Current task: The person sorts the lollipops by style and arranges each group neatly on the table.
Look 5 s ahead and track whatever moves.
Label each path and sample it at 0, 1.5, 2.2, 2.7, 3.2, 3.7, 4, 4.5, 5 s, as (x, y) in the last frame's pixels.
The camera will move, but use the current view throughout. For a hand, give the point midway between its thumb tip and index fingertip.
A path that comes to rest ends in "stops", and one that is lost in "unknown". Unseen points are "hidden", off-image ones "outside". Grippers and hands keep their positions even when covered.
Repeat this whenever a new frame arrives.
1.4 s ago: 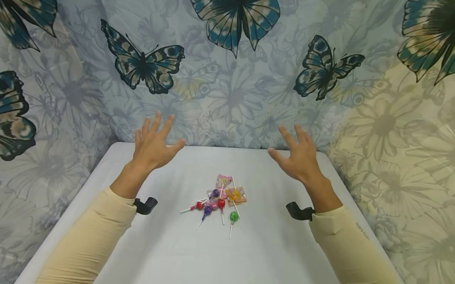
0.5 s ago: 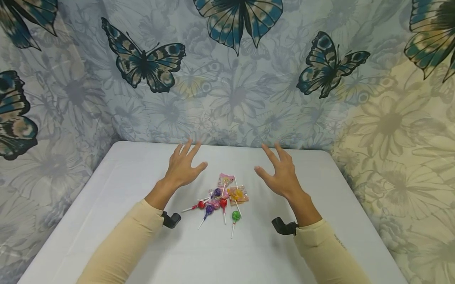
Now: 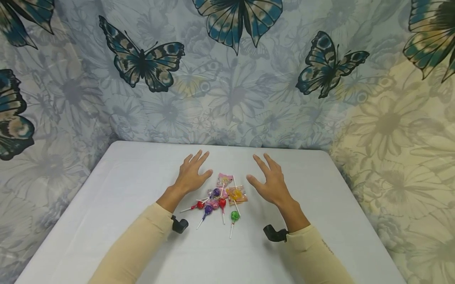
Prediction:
flat lollipop in pink wrapper: (225, 181) (225, 181) (225, 179) (220, 176) (218, 175) (213, 166) (206, 161) (196, 160) (195, 161)
left hand: (215, 161) (226, 179) (226, 179) (223, 176) (219, 175) (214, 168) (207, 163) (197, 161) (196, 162)
right hand: (257, 167) (242, 193) (241, 195) unknown

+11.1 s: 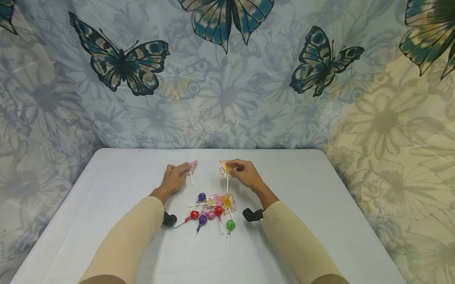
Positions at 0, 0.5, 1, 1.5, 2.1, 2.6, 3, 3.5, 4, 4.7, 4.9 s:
flat lollipop in orange wrapper: (227, 169) (219, 166) (214, 166) stops
right hand: (233, 169) (225, 165) (219, 166) (217, 167) (218, 169) (217, 169) (218, 166) (223, 160) (234, 164) (237, 187) (236, 192)

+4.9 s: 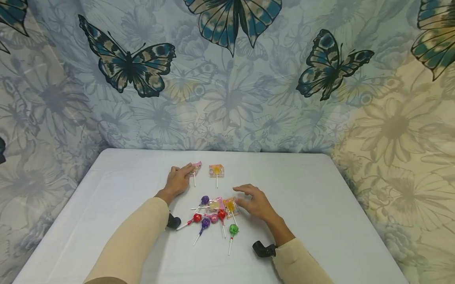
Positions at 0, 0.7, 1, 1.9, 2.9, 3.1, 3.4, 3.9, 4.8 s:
flat lollipop in orange wrapper: (230, 205) (230, 205) (231, 206) (233, 205) (236, 193) (237, 189) (237, 181) (239, 169) (238, 166)
right hand: (241, 195) (238, 205) (237, 209) (240, 205) (244, 193) (245, 189) (246, 180) (248, 169) (246, 165)

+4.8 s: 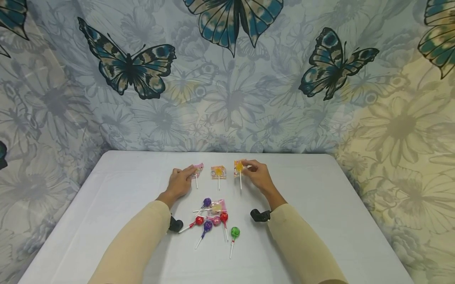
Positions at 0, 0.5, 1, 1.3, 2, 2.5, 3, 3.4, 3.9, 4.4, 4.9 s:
right hand: (248, 166) (246, 168) (245, 170) (245, 170) (244, 170) (245, 171) (246, 169) (252, 164) (254, 162) (251, 171) (243, 185)

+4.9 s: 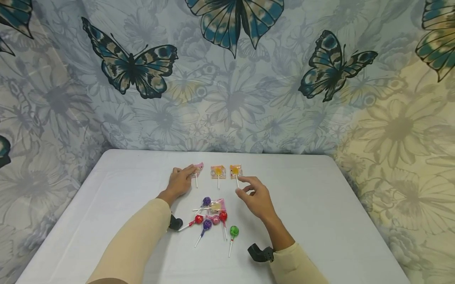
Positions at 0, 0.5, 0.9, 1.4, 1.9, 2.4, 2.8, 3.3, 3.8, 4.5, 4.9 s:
flat lollipop in pink wrapper: (216, 207) (216, 207) (216, 207) (216, 205) (215, 202) (216, 201) (216, 202) (216, 202) (216, 201) (218, 201) (220, 198)
round purple lollipop: (207, 201) (207, 201) (207, 201) (205, 201) (204, 201) (205, 200) (206, 202) (207, 203) (193, 208) stops
right hand: (243, 184) (235, 198) (229, 204) (227, 206) (228, 204) (229, 203) (229, 201) (228, 200) (227, 198) stops

